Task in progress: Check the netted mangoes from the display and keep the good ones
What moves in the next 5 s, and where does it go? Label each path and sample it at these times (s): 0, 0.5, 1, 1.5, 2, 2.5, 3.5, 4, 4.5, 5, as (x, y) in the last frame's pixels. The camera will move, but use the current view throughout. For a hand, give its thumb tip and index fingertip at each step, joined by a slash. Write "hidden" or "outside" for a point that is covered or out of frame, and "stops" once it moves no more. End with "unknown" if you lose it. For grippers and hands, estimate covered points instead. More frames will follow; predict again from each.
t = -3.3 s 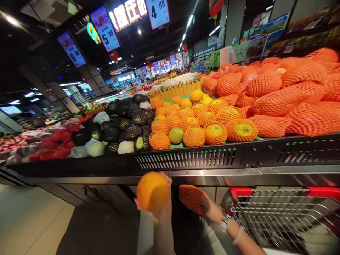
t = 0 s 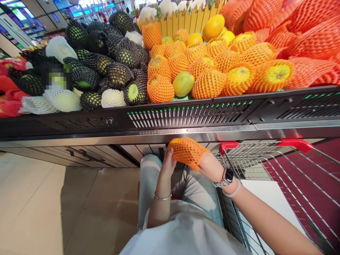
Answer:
yellow-orange mango: (178, 149) (181, 150) (179, 152) (183, 151) (183, 154) (184, 152) (187, 149) (183, 149) (178, 149) (174, 150)
orange foam net sleeve: (190, 152) (186, 151) (183, 154) (189, 152) (185, 154) (184, 152) (187, 149) (183, 149) (178, 149) (175, 151)
left hand: (173, 148)/(174, 144) (168, 145)/(176, 145) (167, 146)/(175, 145) (170, 146)/(177, 141) (171, 149)/(176, 146) (173, 148)/(183, 143) (179, 149)/(186, 144) (171, 148)/(182, 142) (167, 149)/(177, 143) (162, 149)/(176, 143)
right hand: (187, 158)/(183, 155) (189, 159)/(182, 153) (186, 161)/(180, 154) (185, 161)/(184, 143) (188, 163)/(182, 156) (186, 161)/(182, 144) (193, 151)/(190, 136) (183, 160)/(182, 140) (186, 162)/(176, 151) (183, 163)/(181, 162)

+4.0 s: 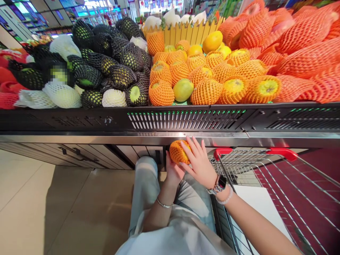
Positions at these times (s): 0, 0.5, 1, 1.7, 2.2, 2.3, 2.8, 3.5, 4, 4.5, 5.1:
yellow-orange mango: (180, 152) (175, 151) (171, 152) (175, 151) (181, 158) (182, 158) (182, 156) (191, 157) (192, 156) (184, 166) (189, 158)
orange foam net sleeve: (180, 152) (175, 151) (172, 153) (175, 152) (181, 158) (182, 158) (182, 156) (193, 157) (194, 156) (185, 167) (191, 160)
left hand: (168, 151)/(179, 145) (164, 151)/(175, 146) (159, 151)/(174, 146) (164, 151)/(176, 148) (171, 151)/(179, 150) (172, 151)/(181, 150) (176, 153)/(180, 150) (180, 154)/(183, 148) (180, 156)/(180, 160) (172, 158)/(183, 147) (180, 159)/(183, 160)
right hand: (180, 162)/(179, 143) (182, 164)/(174, 153) (180, 166)/(178, 164) (186, 162)/(179, 158) (189, 157)/(186, 148) (189, 158)/(187, 151) (188, 161)/(183, 148) (197, 146)/(189, 146) (195, 147)/(185, 145) (183, 156)/(175, 157) (189, 151)/(181, 149)

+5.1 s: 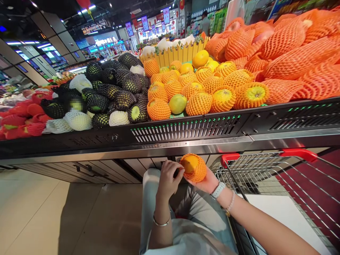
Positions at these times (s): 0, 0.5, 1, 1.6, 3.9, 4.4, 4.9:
yellow-orange mango: (193, 168) (194, 167) (196, 165) (191, 175) (183, 174) (185, 172) (181, 170)
orange foam net sleeve: (194, 169) (195, 167) (197, 166) (191, 175) (183, 174) (184, 172) (180, 170)
left hand: (183, 169)/(185, 170) (185, 171)/(184, 173) (186, 174)/(185, 177) (199, 177)/(194, 159) unknown
right hand: (192, 160)/(184, 159) (194, 158)/(186, 156) (196, 157)/(189, 154) (188, 168)/(183, 166) (180, 183)/(171, 175) (201, 172)/(190, 151) (183, 184)/(178, 163)

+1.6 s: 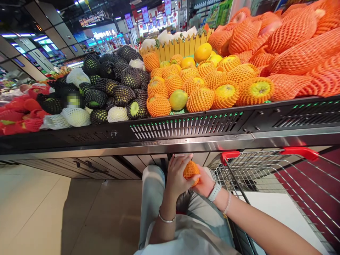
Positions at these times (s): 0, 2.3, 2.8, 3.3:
yellow-orange mango: (190, 172) (182, 171) (185, 169) (181, 167)
orange foam net sleeve: (191, 172) (182, 171) (184, 169) (180, 167)
right hand: (188, 165)/(183, 163) (180, 180)/(171, 172) (201, 170)/(190, 148) (183, 181)/(177, 160)

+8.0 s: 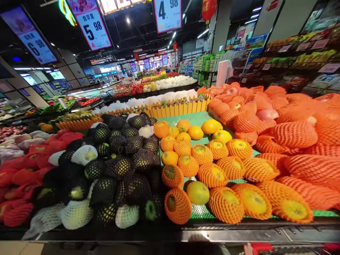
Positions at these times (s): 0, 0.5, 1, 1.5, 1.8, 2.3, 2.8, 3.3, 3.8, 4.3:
yellow-orange mango: outside (214, 234) (207, 230) (209, 218) (208, 216) (202, 199) (195, 194) (197, 192) stops
orange foam net sleeve: outside (214, 234) (207, 230) (209, 218) (208, 216) (202, 199) (195, 194) (197, 192) stops
bare green mango: (197, 192) (197, 192) (198, 190) (195, 119) (197, 120) (200, 123) stops

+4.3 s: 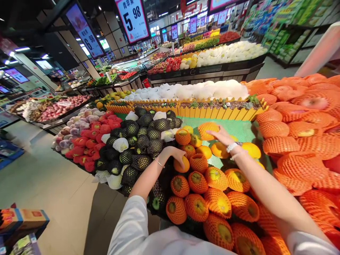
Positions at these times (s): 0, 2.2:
bare yellow-orange mango: (181, 164) (204, 150)
long bare yellow mango: (250, 150) (250, 131)
left hand: (182, 169)/(186, 159) (222, 141)/(218, 140)

